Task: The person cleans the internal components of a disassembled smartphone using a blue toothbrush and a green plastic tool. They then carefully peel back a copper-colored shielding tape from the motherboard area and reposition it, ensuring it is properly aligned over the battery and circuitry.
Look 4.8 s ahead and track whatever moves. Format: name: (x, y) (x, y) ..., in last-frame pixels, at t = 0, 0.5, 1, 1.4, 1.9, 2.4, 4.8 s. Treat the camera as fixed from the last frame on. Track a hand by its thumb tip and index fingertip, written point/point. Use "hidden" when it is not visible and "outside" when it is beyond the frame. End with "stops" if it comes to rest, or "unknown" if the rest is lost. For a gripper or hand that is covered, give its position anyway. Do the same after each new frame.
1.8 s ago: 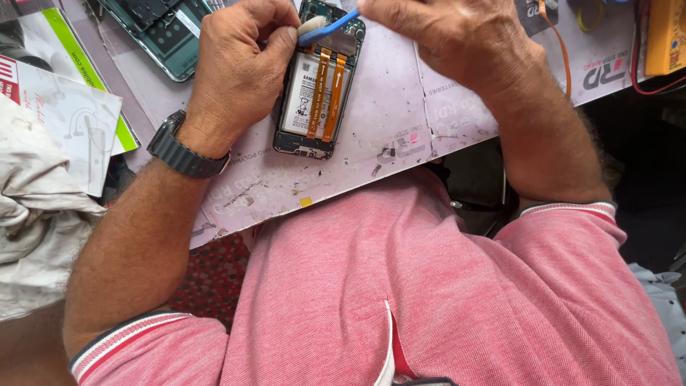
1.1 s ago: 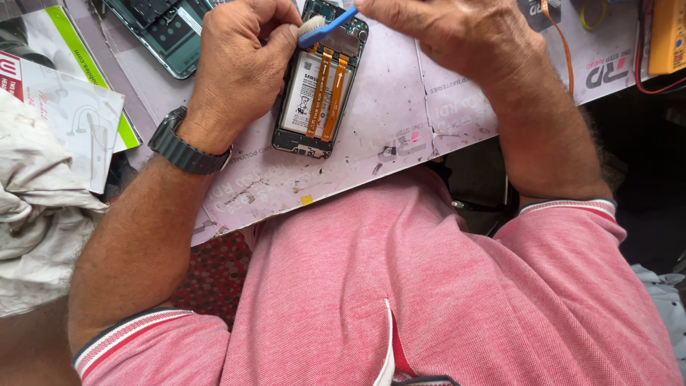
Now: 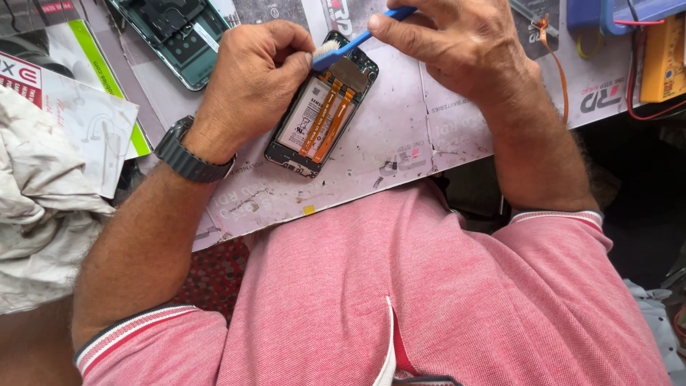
blue toothbrush: (361, 39) (360, 36) (376, 30) (377, 33) (363, 52) (360, 46) (385, 32)
left hand: (309, 52)/(318, 54) (307, 54)/(316, 56) (313, 64)/(314, 60) (320, 64)/(317, 59) (318, 51)/(322, 51) (314, 56)/(320, 58) (310, 73)/(314, 64)
right hand: (406, 26)/(378, 29) (410, 24)/(383, 21) (428, 15)/(405, 14) (432, 16)/(409, 17) (408, 34)/(386, 36) (402, 28)/(380, 29) (439, 18)/(417, 16)

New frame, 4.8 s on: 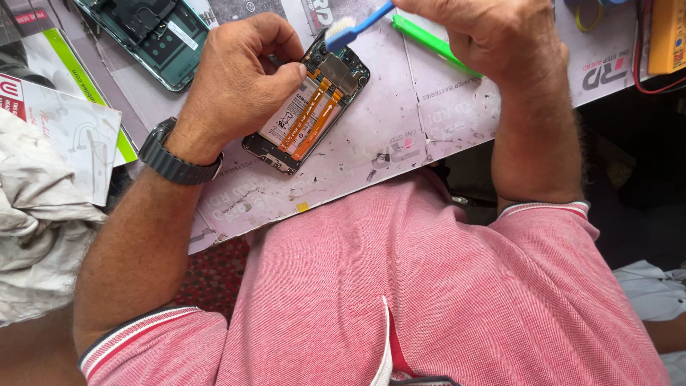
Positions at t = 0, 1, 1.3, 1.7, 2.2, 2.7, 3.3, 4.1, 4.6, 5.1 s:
blue toothbrush: (372, 18) (355, 22) (364, 14) (364, 34) (349, 42) stops
left hand: (298, 65)/(301, 55) (300, 59)/(305, 53) (308, 60)/(304, 54) (302, 52)/(305, 53) (305, 53)/(305, 54) (304, 57)/(305, 57) (301, 57)/(302, 57) stops
right hand: (428, 0)/(404, 0) (404, 6)/(386, 6) outside (414, 15)/(390, 15) (394, 19)/(372, 22) (391, 21)/(372, 22) (393, 20)/(374, 21) (393, 21)/(373, 27) (410, 13)/(382, 18) (407, 18)/(381, 21)

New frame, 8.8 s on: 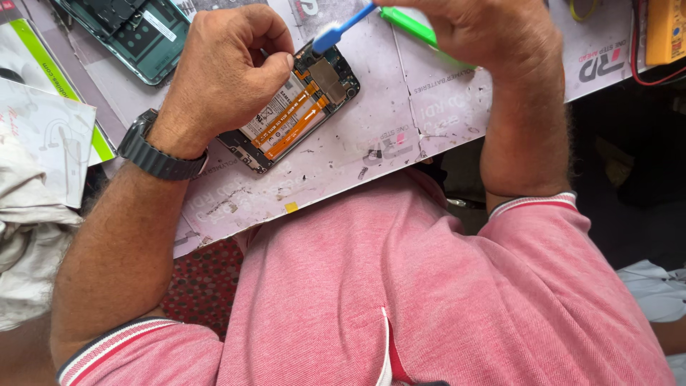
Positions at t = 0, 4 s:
left hand: (279, 55)/(287, 53) (300, 54)/(300, 46)

